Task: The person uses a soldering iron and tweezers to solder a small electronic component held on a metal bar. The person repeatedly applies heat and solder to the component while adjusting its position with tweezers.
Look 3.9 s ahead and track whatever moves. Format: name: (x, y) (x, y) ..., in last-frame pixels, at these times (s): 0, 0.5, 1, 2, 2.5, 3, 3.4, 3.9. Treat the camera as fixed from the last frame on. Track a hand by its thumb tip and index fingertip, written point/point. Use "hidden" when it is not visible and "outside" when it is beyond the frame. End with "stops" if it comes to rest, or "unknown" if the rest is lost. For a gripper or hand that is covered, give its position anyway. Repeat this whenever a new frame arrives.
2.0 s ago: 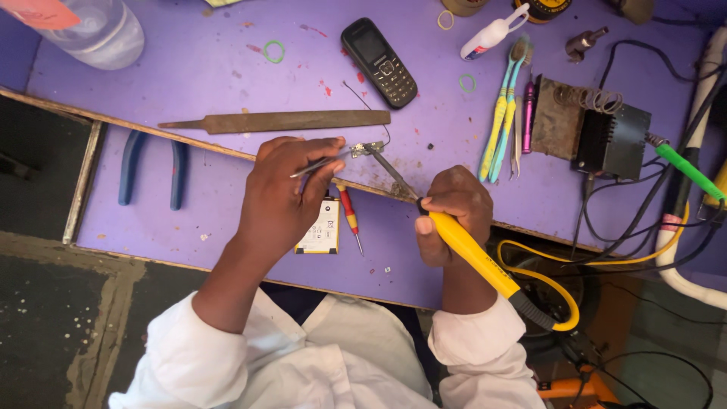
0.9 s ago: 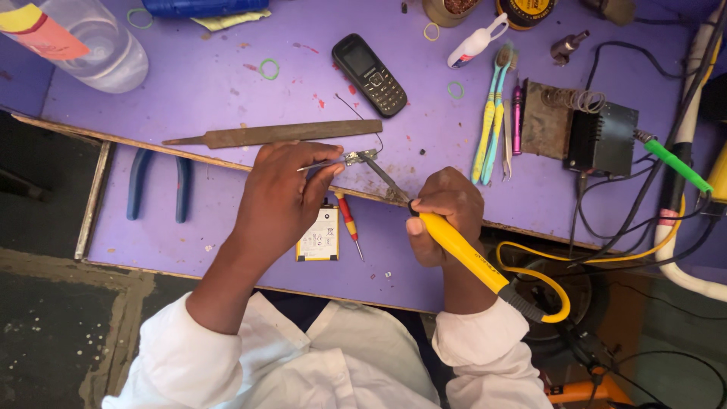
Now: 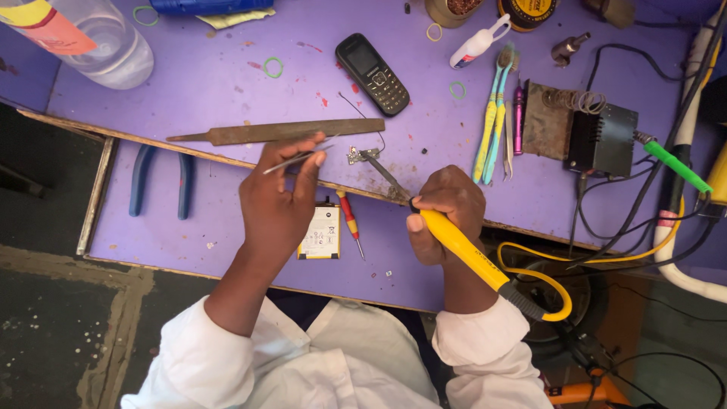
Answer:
yellow soldering iron: (448, 234) (505, 255) (508, 262) (516, 273) (533, 327) (529, 330) (526, 336) (510, 389)
metal tweezers: (298, 158) (303, 166) (324, 182) (378, 154) (407, 136) (366, 56) (335, 168) (323, 261)
small circuit board with thin wire: (363, 156) (363, 156) (378, 164) (384, 166) (412, 152) (409, 59) (390, 149) (379, 235)
left hand: (321, 156)/(310, 147) (323, 164)/(320, 154) (346, 178)/(339, 169) (369, 164)/(393, 149) (405, 152)/(404, 143) (411, 74)/(406, 65) (382, 179)/(374, 168) (367, 258)/(361, 253)
right hand: (409, 214)/(423, 201) (490, 252)/(500, 227) (494, 265)/(510, 241) (493, 263)/(502, 241) (533, 318)/(533, 300) (523, 326)/(524, 304) (520, 332)/(524, 307) (493, 386)/(513, 347)

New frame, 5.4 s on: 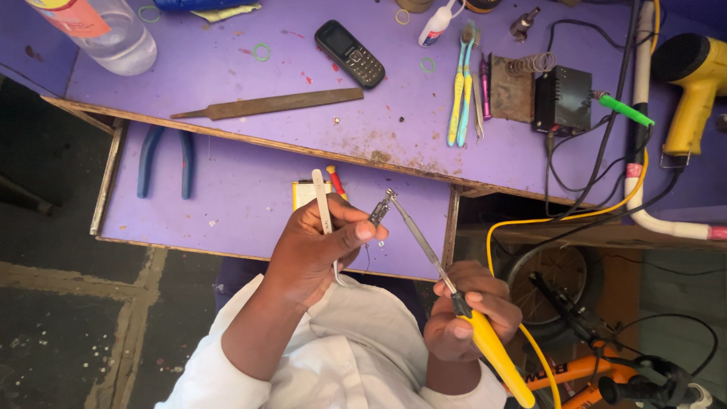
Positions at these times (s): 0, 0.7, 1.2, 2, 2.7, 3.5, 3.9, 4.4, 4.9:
yellow soldering iron: (480, 331) (481, 337) (459, 288) (419, 229) (413, 227) (416, 219) (416, 222) (415, 224) (420, 233)
metal tweezers: (326, 223) (309, 222) (312, 184) (306, 168) (306, 167) (311, 163) stops
small circuit board with thin wire: (381, 209) (372, 194) (347, 162) (342, 149) stops
left hand: (363, 225)/(360, 221) (358, 215)/(350, 196) (344, 174)/(334, 160) (334, 161)/(328, 151) (333, 159)/(326, 150) (329, 157)/(324, 143) stops
right hand: (458, 329)/(476, 294) (461, 334)/(482, 303) (435, 280)/(454, 256) (396, 212)/(412, 197) (388, 212)/(404, 200) (386, 202)/(402, 190) (387, 204)/(402, 193) (387, 208)/(402, 197) (395, 218)/(412, 203)

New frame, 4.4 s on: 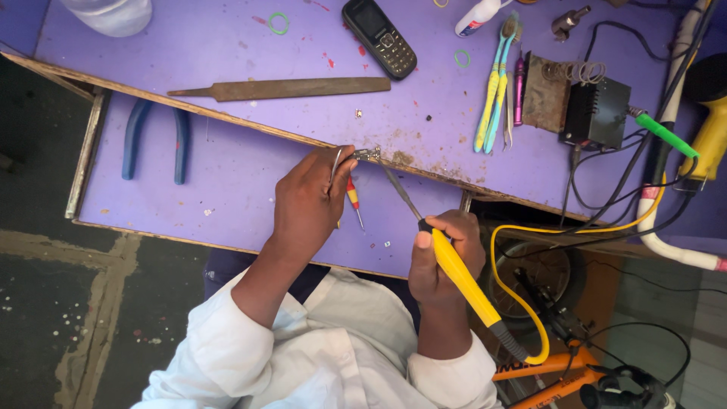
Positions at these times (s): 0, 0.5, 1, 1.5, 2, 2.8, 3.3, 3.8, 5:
yellow soldering iron: (446, 253) (450, 263) (443, 256) (440, 256) (439, 261) (431, 258) stops
right hand: (419, 233)/(432, 220) (426, 245)/(442, 227) (418, 236)/(435, 220) (413, 235)/(429, 219) (413, 243)/(429, 229) (402, 238)/(420, 223) stops

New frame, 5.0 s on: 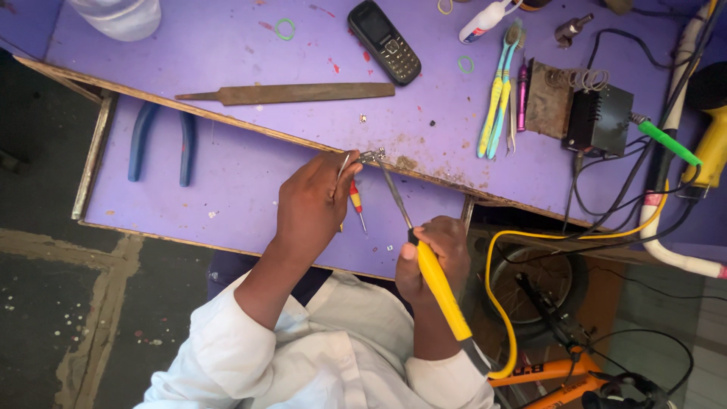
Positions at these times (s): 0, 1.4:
yellow soldering iron: (429, 264) (673, 105)
metal tweezers: (341, 172) (301, 129)
small circuit board with thin wire: (371, 156) (399, 155)
left hand: (358, 167)/(355, 154) (309, 131)/(303, 121)
right hand: (402, 245)/(423, 228) (633, 91)/(661, 97)

